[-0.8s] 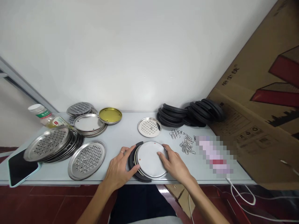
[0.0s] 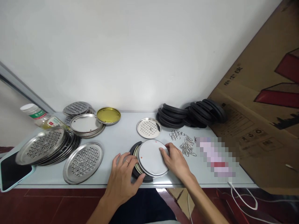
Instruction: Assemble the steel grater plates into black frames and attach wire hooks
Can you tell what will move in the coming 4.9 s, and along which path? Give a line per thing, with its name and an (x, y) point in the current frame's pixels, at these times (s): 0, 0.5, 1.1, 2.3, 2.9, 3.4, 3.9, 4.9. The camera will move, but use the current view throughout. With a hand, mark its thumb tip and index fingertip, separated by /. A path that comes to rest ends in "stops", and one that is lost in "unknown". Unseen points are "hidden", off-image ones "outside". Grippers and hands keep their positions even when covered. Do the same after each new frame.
round black plastic frame: (142, 162) (142, 161) (143, 161) (143, 163) (144, 163) (145, 163) (141, 166) (143, 169)
round steel plate: (154, 158) (155, 158) (154, 158) (151, 160) (149, 161) (148, 162) (142, 181) (144, 177)
left hand: (141, 173)/(140, 164) (143, 174)/(141, 158) (144, 179)/(140, 156) (145, 187)/(136, 147) unknown
right hand: (163, 147)/(164, 146) (163, 147)/(164, 145) (161, 148)/(161, 143) (151, 152)/(155, 146) (148, 153)/(153, 145) (151, 152)/(153, 142) (149, 170)/(150, 157) (146, 179)/(144, 165)

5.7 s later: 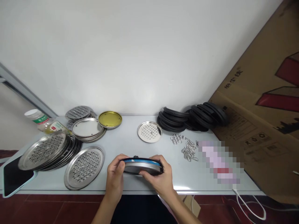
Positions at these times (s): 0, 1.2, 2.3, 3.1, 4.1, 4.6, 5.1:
round black plastic frame: (142, 162) (152, 163) (150, 159) (146, 169) (134, 156) stops
round steel plate: (142, 169) (146, 164) (154, 174) (151, 192) hidden hidden hidden
left hand: (123, 160)/(128, 159) (135, 165)/(131, 170) (138, 173)/(147, 168) (144, 192)/(146, 172) (137, 155)/(144, 150) (175, 141)/(175, 143) (175, 143)/(174, 143)
right hand: (141, 171)/(149, 163) (159, 156)/(159, 146) (173, 172)/(168, 152) (167, 174)/(165, 161) (189, 154)/(186, 154) (194, 153)/(192, 152) (195, 152)/(194, 153)

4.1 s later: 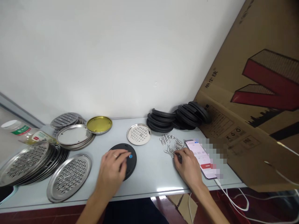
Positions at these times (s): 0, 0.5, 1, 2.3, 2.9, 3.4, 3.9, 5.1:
wire snap hook: hidden (180, 152) (180, 151) (149, 180) (145, 186) (142, 188) (145, 187) (149, 193)
left hand: (123, 160)/(131, 154) (163, 142)/(163, 144) (164, 144)/(163, 144) (143, 191)/(147, 193) (140, 198)/(141, 204) (140, 200)/(142, 207) (139, 196)/(143, 198) (138, 194)/(140, 203)
right hand: (176, 154)/(174, 154) (180, 152)/(178, 152) (181, 151)/(180, 153) (147, 182)/(150, 182) (141, 189)/(146, 188) (143, 191)/(148, 187) (142, 190)/(145, 189) (148, 194)/(147, 198)

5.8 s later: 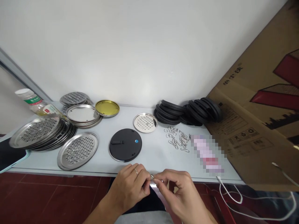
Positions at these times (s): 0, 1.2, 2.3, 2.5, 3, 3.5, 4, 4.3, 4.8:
round black plastic frame: (125, 144) (125, 144) (125, 144) (125, 144) (125, 144) (125, 144) (125, 148) (128, 156) (132, 168)
wire snap hook: (154, 179) (154, 181) (146, 183) (144, 191) (144, 185) (121, 176) (108, 162) (104, 153) hidden
small wire ring: (151, 177) (151, 179) (143, 189) (141, 195) (143, 190) (122, 171) (111, 160) (107, 151) (122, 148)
left hand: (145, 174)/(147, 182) (148, 180)/(150, 185) (140, 184)/(141, 193) (141, 190)/(139, 200) (141, 183)/(139, 190) (122, 174)/(126, 186) (107, 164)/(112, 162) (106, 154)/(108, 154) (118, 153)/(122, 150)
right hand: (156, 180)/(151, 185) (155, 185)/(153, 184) (157, 187)/(147, 183) (153, 198)/(142, 192) (142, 180)/(142, 175) (135, 158)/(132, 157) (120, 157)/(125, 132) (124, 158)/(133, 140) (134, 159)/(138, 153)

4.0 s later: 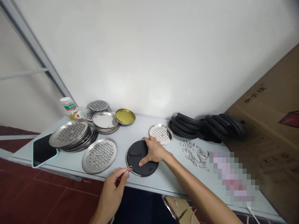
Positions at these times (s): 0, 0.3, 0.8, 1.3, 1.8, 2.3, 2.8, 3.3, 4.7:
round black plastic frame: (143, 157) (147, 167) (153, 180) (161, 156) (164, 129) (160, 133) (160, 134) (160, 135) (160, 137)
wire snap hook: (128, 170) (124, 161) hidden hidden hidden hidden hidden hidden hidden
small wire ring: (131, 168) (127, 158) (143, 157) (156, 140) (160, 114) (156, 119) (155, 119) (155, 120) (154, 122)
left hand: (129, 172)/(131, 171) (126, 161)/(127, 161) (139, 162)/(142, 160) (152, 141)/(155, 140) (156, 115)/(161, 114) (152, 121)/(155, 120) (152, 121)/(155, 120) (151, 122)/(154, 120) (151, 123)/(152, 125)
right hand: (139, 166)/(142, 141) (142, 168)/(150, 150) (155, 170)/(157, 165) (163, 152)/(168, 151) (166, 125)/(170, 125) (163, 129)/(165, 128) (163, 129)/(165, 128) (163, 130)/(165, 130) (162, 131)/(165, 132)

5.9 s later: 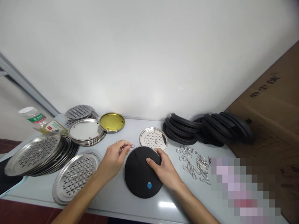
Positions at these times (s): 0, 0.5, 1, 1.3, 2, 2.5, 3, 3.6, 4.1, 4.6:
round black plastic frame: (144, 172) (147, 182) (147, 181) (147, 181) (147, 181) (147, 180) (148, 181) (147, 184) (143, 194) (142, 189)
small wire ring: (133, 146) (141, 157) (145, 155) (144, 156) (144, 153) (145, 154) (145, 155) (144, 158) stops
left hand: (130, 146)/(133, 147) (138, 155)/(141, 157) (141, 156)/(145, 156) (139, 159)/(140, 162) (139, 155)/(139, 157) (141, 157)/(139, 158) (139, 158)/(137, 159) (135, 161)/(137, 163) (136, 162)/(142, 160) (136, 164)/(142, 161)
right hand: (148, 158)/(150, 155) (152, 164)/(152, 156) (145, 152)/(147, 161) (144, 153)/(148, 161) (146, 150)/(146, 157) (142, 193)/(143, 155) (142, 193)/(144, 157) (141, 190)/(146, 157) (134, 209)/(146, 160) (133, 201)/(146, 158)

